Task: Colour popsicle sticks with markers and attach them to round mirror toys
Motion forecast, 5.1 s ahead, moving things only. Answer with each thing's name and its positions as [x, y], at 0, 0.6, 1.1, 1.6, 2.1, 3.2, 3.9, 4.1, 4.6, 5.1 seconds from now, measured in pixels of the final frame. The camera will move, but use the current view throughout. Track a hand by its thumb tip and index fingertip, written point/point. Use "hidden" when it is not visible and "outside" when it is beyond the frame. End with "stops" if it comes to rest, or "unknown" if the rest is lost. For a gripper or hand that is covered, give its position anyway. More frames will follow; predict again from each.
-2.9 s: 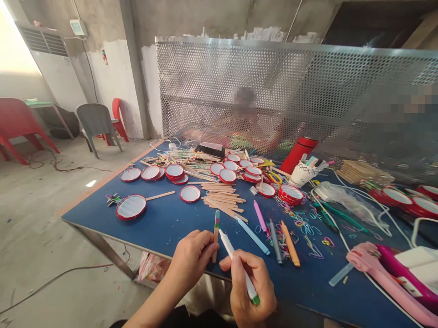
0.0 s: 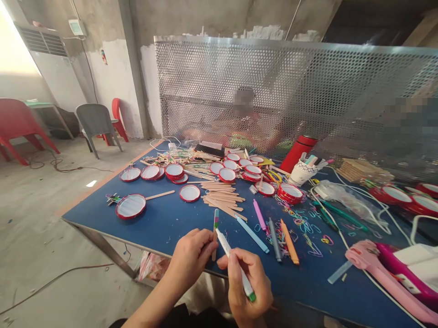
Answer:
white marker with green end: [236, 264] [241, 265] [238, 265] [236, 265] [234, 264] [241, 266] [238, 261] [246, 251] [254, 215] [255, 217]
light blue marker: [253, 235] [253, 235] [253, 235] [253, 235] [253, 235] [253, 235] [253, 235] [253, 235] [253, 235] [276, 229]
right hand: [234, 256]/[228, 254] [237, 256]/[232, 255] [236, 256]/[230, 255] [234, 257]/[229, 255] [233, 257]/[227, 255] [238, 256]/[232, 256] [235, 256]/[230, 253] [241, 245]/[238, 241] [250, 227]/[252, 231] [274, 230]/[275, 227]

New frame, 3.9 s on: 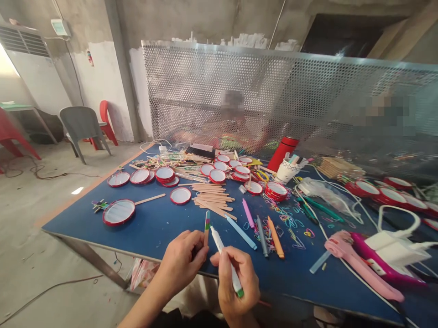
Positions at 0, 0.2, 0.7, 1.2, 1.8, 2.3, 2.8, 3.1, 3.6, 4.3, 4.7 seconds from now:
striped popsicle stick: [206, 236] [205, 236] [208, 234] [202, 230] [204, 226] [204, 226] [203, 224] [203, 223] [201, 222] [204, 226] [204, 226]
white marker with green end: [227, 261] [234, 250] [243, 215] stops
light blue marker: [242, 232] [242, 232] [242, 232] [261, 228] [247, 240] stops
purple marker: [248, 213] [248, 213] [248, 213] [248, 213] [248, 213] [251, 201] [293, 257] [292, 247] [288, 249] [283, 253] [283, 253]
grey-blue marker: [262, 237] [262, 237] [262, 237] [262, 237] [262, 237] [262, 237] [262, 237] [262, 237] [262, 237] [272, 262] [222, 255]
left hand: [203, 243]/[201, 255] [203, 241]/[201, 254] [202, 241]/[201, 255] [200, 237]/[199, 252] [203, 233]/[198, 244] [202, 233]/[198, 244] [201, 231]/[196, 242] [202, 230]/[196, 242] [201, 230]/[195, 242] [200, 233]/[196, 245] [200, 234]/[197, 245]
right hand: [224, 255]/[219, 253] [229, 245]/[226, 241] [239, 227]/[242, 230] [261, 228]/[262, 225] [257, 208]/[257, 214] [254, 202]/[254, 201] [288, 244]/[288, 239] [288, 240]/[290, 240] [274, 231]/[262, 227] [255, 243]/[253, 240] [214, 246]/[212, 243]

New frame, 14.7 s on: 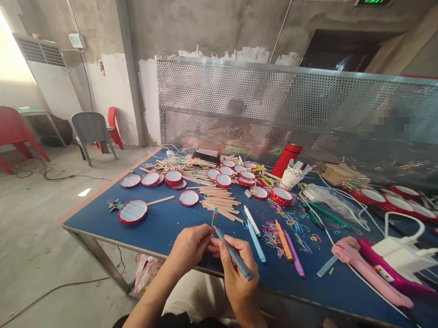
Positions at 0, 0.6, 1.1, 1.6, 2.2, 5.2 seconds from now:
striped popsicle stick: [213, 228] [214, 227] [210, 222] [202, 217] [201, 220] hidden
left hand: [209, 236]/[206, 244] [211, 234]/[205, 244] [211, 229]/[204, 240] [210, 223]/[204, 236] [207, 225]/[206, 233] unknown
right hand: [224, 243]/[222, 240] [228, 244]/[225, 242] [224, 242]/[221, 241] [222, 255]/[225, 256] [251, 147]/[248, 142] [297, 146]/[294, 148]

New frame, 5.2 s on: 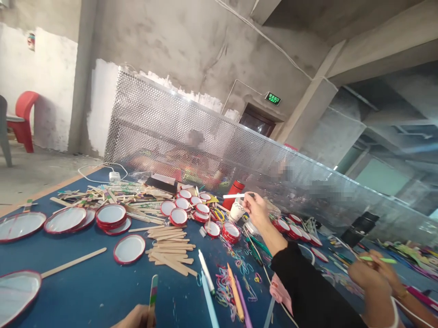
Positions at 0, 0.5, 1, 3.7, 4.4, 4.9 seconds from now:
striped popsicle stick: hidden hidden [130, 296] [129, 327] outside [151, 324]
white marker with black end: [237, 196] [221, 199] [190, 250] [145, 317] [160, 302] [163, 305]
right hand: [245, 190]/[243, 191] [228, 199]/[231, 196] [202, 227]/[205, 232] [160, 275]/[155, 299] [165, 272]/[162, 291] [164, 288]/[161, 301]

